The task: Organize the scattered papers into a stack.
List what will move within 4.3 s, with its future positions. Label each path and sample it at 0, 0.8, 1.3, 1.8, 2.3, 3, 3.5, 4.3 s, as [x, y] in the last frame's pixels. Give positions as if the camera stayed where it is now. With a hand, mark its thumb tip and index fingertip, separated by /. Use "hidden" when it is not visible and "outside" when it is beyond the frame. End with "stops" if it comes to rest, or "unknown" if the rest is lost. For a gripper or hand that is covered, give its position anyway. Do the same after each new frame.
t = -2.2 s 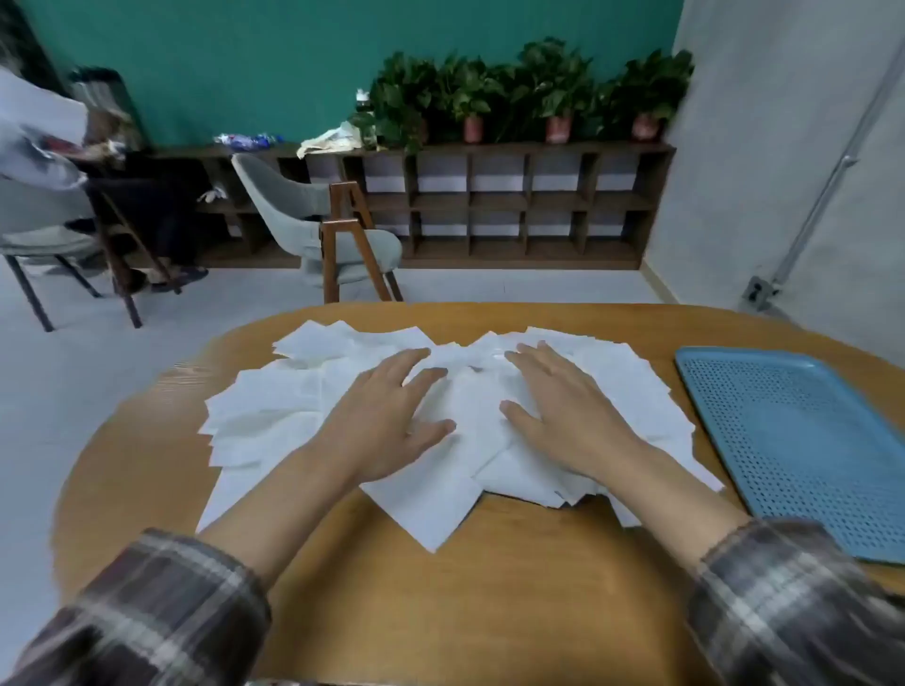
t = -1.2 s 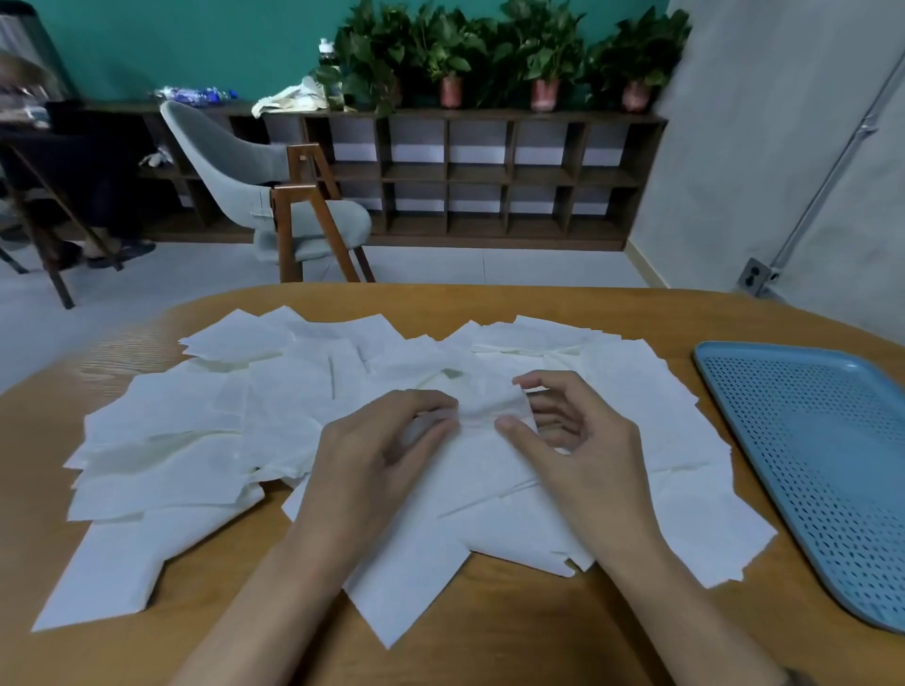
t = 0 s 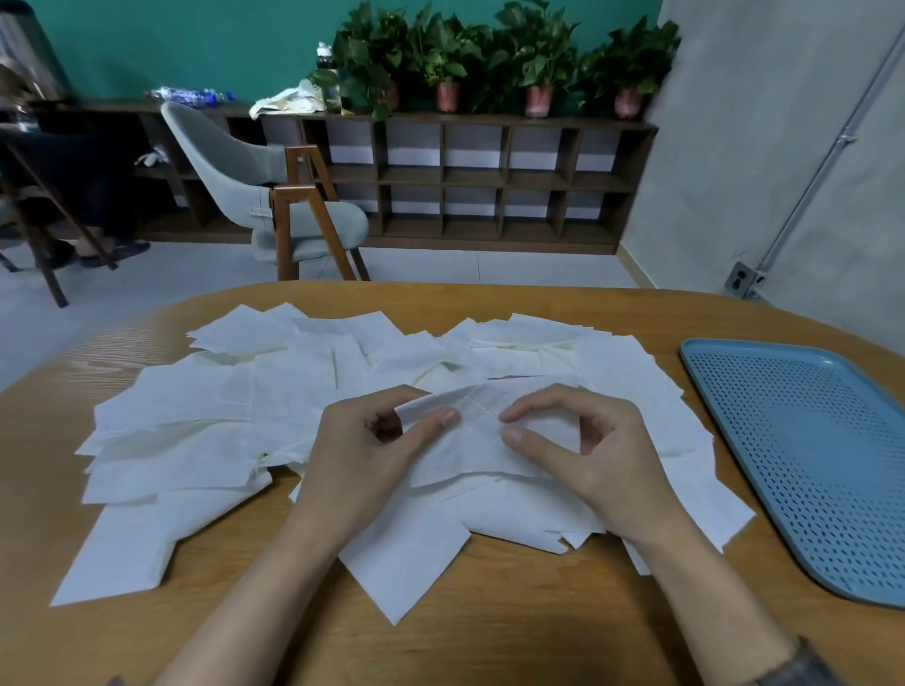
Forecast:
white paper napkin: [484, 429] [531, 377] hidden hidden hidden hidden hidden hidden
white paper napkin: hidden [477, 433] [491, 439] [478, 449] [490, 450] [498, 423] [493, 424] hidden
white paper napkin: [509, 516] [509, 516] [509, 516] [509, 516] [509, 516] [487, 551] [485, 550] [462, 481]
left hand: [452, 407]/[448, 420] [469, 463]/[475, 451] [452, 425]/[455, 406] [445, 415]/[438, 394] [447, 421]/[454, 396] [505, 574]/[502, 563] [495, 572]/[502, 569] [449, 428]/[444, 407]
right hand: [508, 434]/[508, 420] [563, 387]/[548, 359] [521, 411]/[519, 418] [506, 411]/[500, 400] [514, 404]/[531, 377] [535, 410]/[517, 401] [537, 414]/[510, 405] [485, 445]/[487, 417]

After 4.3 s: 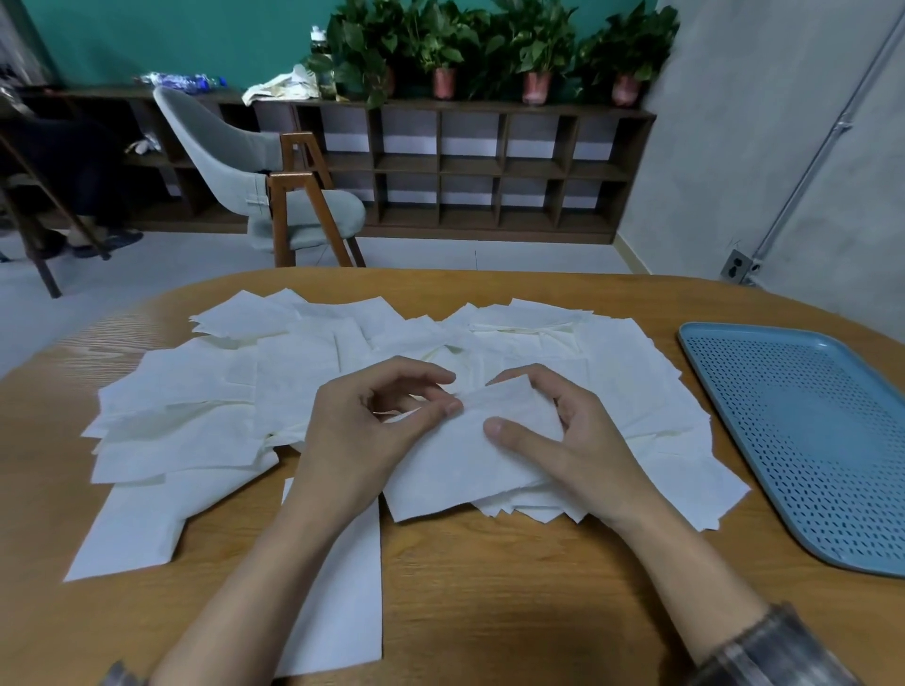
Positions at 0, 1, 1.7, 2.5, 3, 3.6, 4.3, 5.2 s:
white paper napkin: [470, 453] [450, 478] [492, 479] hidden hidden hidden hidden hidden
white paper napkin: [337, 580] [337, 580] [340, 599] [453, 450] [471, 448] [516, 393] [561, 386] hidden
white paper napkin: hidden hidden hidden hidden hidden [528, 469] [553, 453] [560, 406]
left hand: [453, 406]/[449, 385] [416, 423]/[425, 389] [380, 559]/[386, 550] [453, 397]/[448, 400] [472, 405]/[460, 386] [492, 402]/[482, 373] [536, 465]/[549, 455] [548, 446]/[532, 425]
right hand: [489, 423]/[491, 395] [483, 431]/[462, 431] [497, 419]/[479, 413] [481, 424]/[480, 386] [489, 417]/[505, 345] [555, 379]/[540, 360] [604, 395]/[582, 361] [599, 382]/[592, 385]

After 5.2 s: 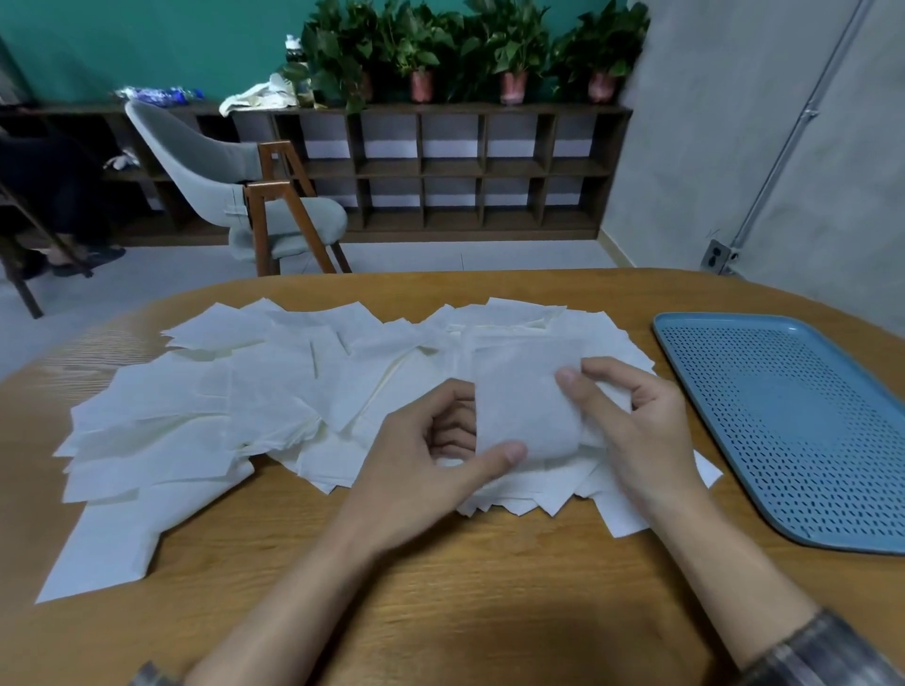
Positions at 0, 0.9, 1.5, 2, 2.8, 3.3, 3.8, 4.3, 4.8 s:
white paper napkin: [526, 400] [495, 440] [494, 420] [531, 389] hidden hidden hidden hidden hidden
white paper napkin: hidden hidden hidden [499, 464] [490, 444] [481, 421] [492, 453] [496, 445] [501, 408]
left hand: [517, 441]/[501, 421] [463, 411]/[462, 388] [474, 417]/[458, 356] [503, 485]/[503, 458] [479, 404]/[478, 406] [466, 400]/[440, 342] [485, 428]/[478, 378] [475, 417]/[462, 369] [473, 418]/[460, 364]
right hand: [565, 374]/[558, 378] [521, 417]/[510, 385] [521, 417]/[516, 396] [554, 394]/[539, 376] [528, 411]/[519, 399] [544, 392]/[538, 396] [503, 434]/[517, 347] [512, 426]/[524, 343] [536, 410]/[517, 386]

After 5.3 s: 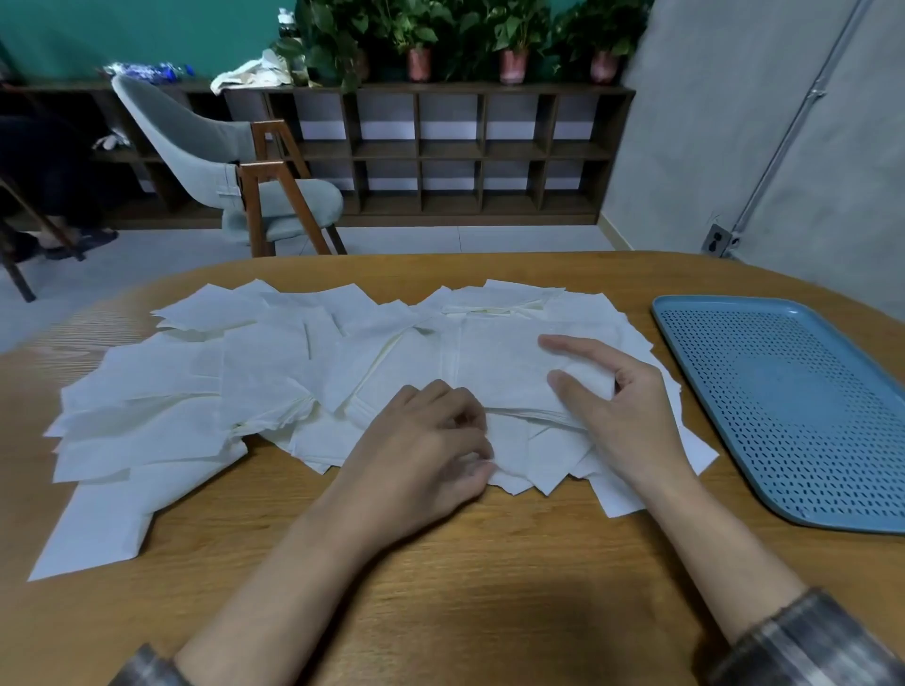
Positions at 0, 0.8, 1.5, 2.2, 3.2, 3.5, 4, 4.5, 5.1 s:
white paper napkin: [474, 441] [476, 436] [476, 384] [497, 416] [544, 358] [539, 357] [531, 360] hidden hidden
white paper napkin: hidden hidden hidden hidden [460, 442] [461, 453] [485, 486] [477, 442] [486, 411]
left hand: [496, 465]/[488, 460] [468, 390]/[479, 394] [445, 371]/[420, 316] [468, 393]/[453, 344] [453, 413]/[455, 376] [458, 410]/[460, 399] [486, 441]/[479, 438] [472, 395]/[466, 397] [466, 394]/[451, 358]
right hand: [555, 374]/[542, 342] [537, 384]/[512, 364] [532, 382]/[523, 379] [519, 397]/[538, 314] [579, 362]/[560, 348] [577, 362]/[557, 351] [569, 366]/[554, 350] [531, 377]/[513, 380] [505, 402]/[510, 332]

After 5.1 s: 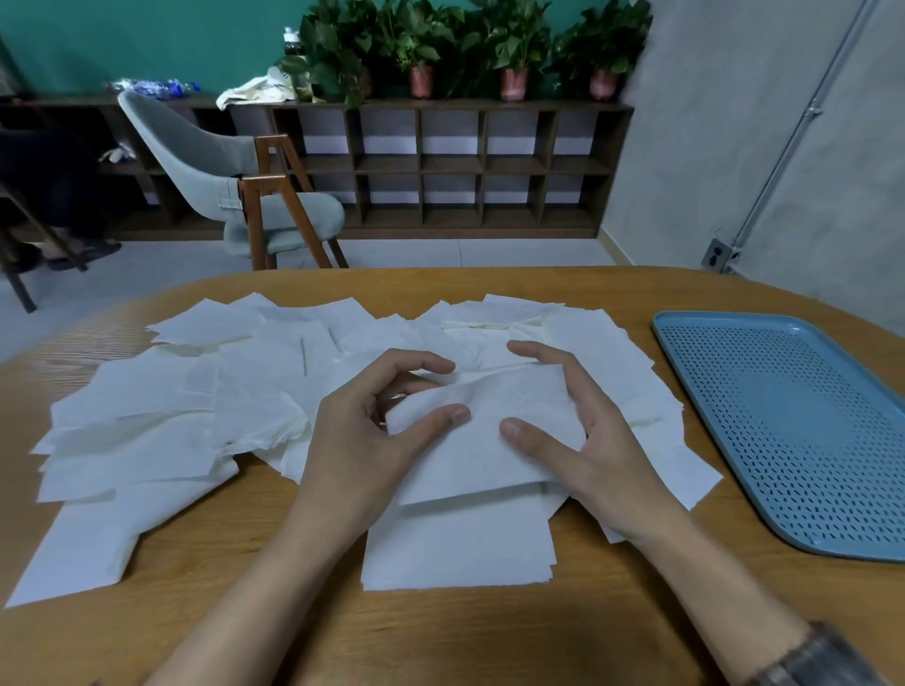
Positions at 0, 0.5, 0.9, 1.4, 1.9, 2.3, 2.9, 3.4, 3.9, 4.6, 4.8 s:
white paper napkin: [484, 431] [488, 426] [499, 406] [529, 387] [524, 389] [524, 387] hidden hidden hidden hidden hidden
white paper napkin: [460, 537] [460, 537] [460, 537] [460, 537] [468, 534] [472, 540] [474, 463] [487, 432] [487, 436] [481, 416] [501, 416]
left hand: [463, 414]/[447, 377] [458, 396]/[436, 361] [457, 402]/[444, 346] [489, 481]/[482, 455] [481, 485]/[486, 484] [485, 472]/[481, 474] [470, 417]/[466, 393] [460, 413]/[442, 358] [464, 413]/[453, 365] [450, 407]/[443, 337] [461, 427]/[462, 348]
right hand: [503, 423]/[508, 351] [509, 413]/[533, 319] [521, 402]/[557, 315] [558, 394]/[542, 370] [556, 395]/[537, 375] [556, 396]/[538, 374] [516, 408]/[514, 404] [520, 421]/[512, 375] [507, 419]/[520, 338] [518, 424]/[505, 383] [530, 414]/[515, 387]

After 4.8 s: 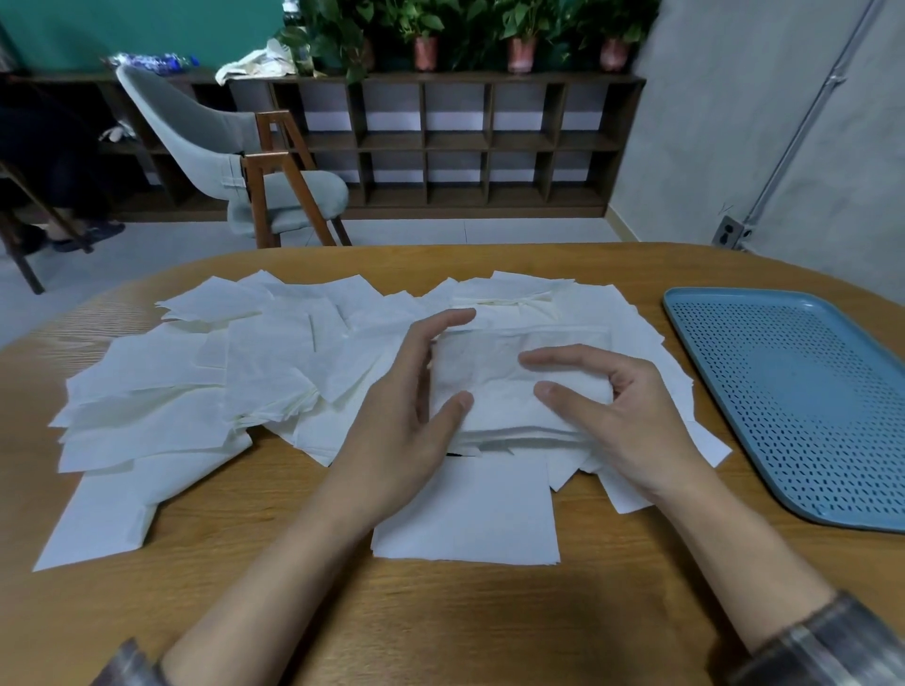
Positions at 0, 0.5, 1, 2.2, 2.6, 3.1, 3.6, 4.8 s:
white paper napkin: [516, 382] [538, 366] [521, 342] hidden hidden hidden hidden hidden
white paper napkin: [467, 509] [473, 506] [522, 466] [494, 417] [513, 394] [504, 387] [549, 352] [549, 357]
left hand: [472, 399]/[473, 320] [503, 484]/[510, 443] [495, 407]/[496, 409] [469, 371]/[457, 332] [475, 372]/[457, 326] [469, 379]/[458, 321] [496, 436]/[484, 403] [561, 497]/[552, 477]
right hand: [540, 387]/[526, 360] [562, 374]/[547, 349] [560, 367]/[535, 356] [504, 408]/[532, 292] [543, 382]/[568, 273] [528, 395]/[515, 349] [575, 363]/[565, 321] [569, 366]/[557, 324]

